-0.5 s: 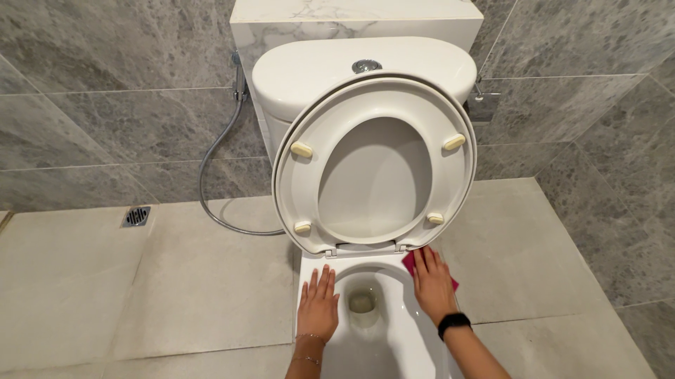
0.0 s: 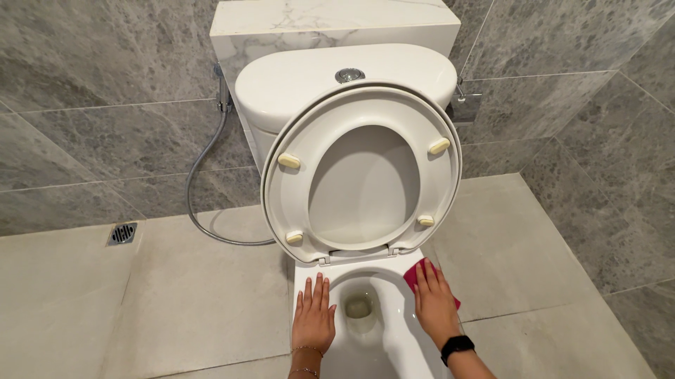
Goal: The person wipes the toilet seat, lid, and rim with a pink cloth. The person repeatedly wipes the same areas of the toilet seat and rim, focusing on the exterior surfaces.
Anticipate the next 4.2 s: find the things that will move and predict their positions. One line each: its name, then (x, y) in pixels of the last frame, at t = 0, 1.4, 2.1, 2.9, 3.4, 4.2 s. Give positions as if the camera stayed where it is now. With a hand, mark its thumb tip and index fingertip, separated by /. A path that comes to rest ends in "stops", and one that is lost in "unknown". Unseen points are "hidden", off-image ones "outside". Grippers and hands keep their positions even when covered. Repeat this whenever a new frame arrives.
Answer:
pink cloth: (429, 284) (430, 293) (433, 307) (428, 295) (432, 298) (442, 324)
left hand: (332, 305)/(325, 278) (404, 346)/(380, 320) outside/(445, 355) outside/(442, 356) stops
right hand: (415, 282)/(419, 261) (423, 308)/(415, 284) (435, 334)/(413, 318) (432, 326)/(413, 310) (434, 325)/(416, 307) (443, 347)/(434, 335)

